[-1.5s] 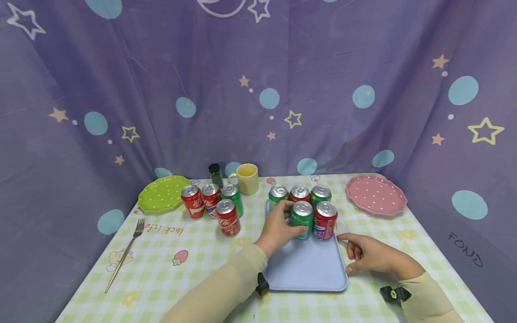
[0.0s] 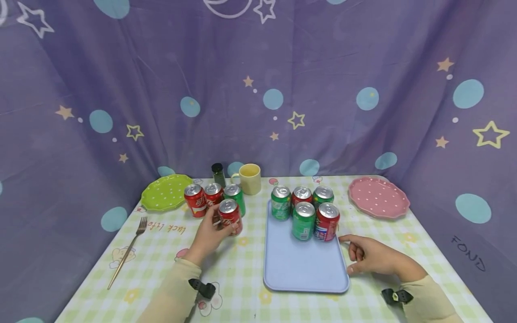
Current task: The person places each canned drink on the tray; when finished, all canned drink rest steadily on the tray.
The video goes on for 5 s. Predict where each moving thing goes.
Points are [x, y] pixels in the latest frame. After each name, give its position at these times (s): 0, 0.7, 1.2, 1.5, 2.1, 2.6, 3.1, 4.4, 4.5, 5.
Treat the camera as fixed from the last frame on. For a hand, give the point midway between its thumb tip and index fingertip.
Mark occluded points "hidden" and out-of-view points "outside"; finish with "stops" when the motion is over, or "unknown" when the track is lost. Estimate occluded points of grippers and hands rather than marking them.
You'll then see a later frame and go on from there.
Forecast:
red cola can: [230, 217] [229, 216] [254, 215] [274, 216] [281, 219] stops
red cola can: [195, 200] [195, 200] [195, 200] [195, 200] [195, 200] [195, 200] [194, 196] [186, 195] [182, 191] [180, 172]
left hand: [224, 214] [223, 213] [248, 213] [268, 213] [275, 216] [274, 214] [196, 184] [182, 192] [178, 188] [177, 172]

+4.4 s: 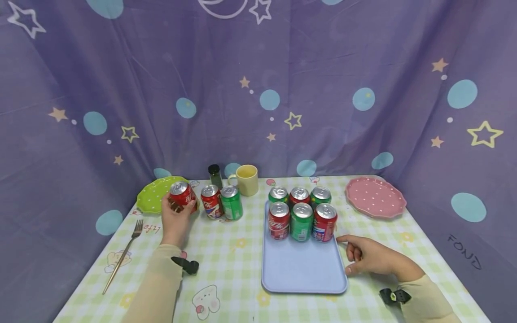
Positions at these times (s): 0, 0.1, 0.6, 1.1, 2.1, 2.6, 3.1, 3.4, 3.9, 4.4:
red cola can: [183, 197] [179, 193] [177, 174] [222, 189] [307, 237] [325, 243] [331, 245] stops
left hand: [178, 194] [174, 190] [173, 174] [219, 188] [304, 234] [320, 239] [325, 240] [324, 239] [322, 238] [270, 200]

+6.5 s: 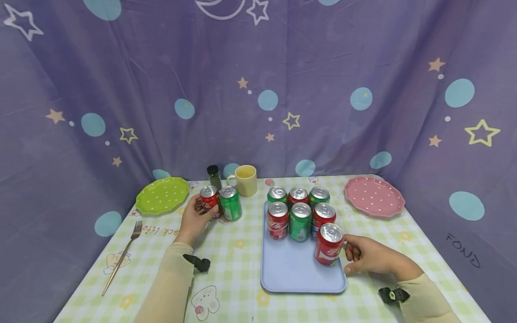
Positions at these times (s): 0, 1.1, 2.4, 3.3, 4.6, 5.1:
red cola can: [211, 202] [206, 183] [301, 242] stops
left hand: [205, 200] [201, 180] [296, 239] [297, 240] [223, 195] [224, 199]

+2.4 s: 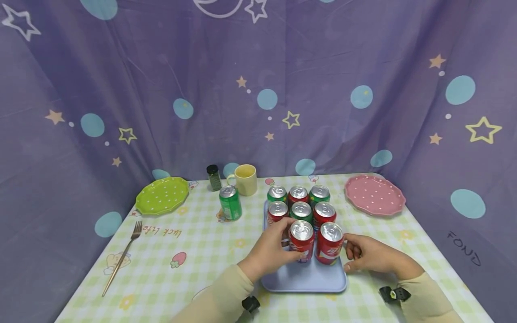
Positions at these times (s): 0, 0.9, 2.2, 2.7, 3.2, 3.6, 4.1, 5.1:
green soda can: [230, 203] [230, 203] [230, 203] [230, 203] [227, 203] [228, 196] [261, 215] [275, 240]
left hand: [296, 238] [297, 240] [223, 195] [224, 198] [220, 197] [223, 192] [256, 213] [270, 237]

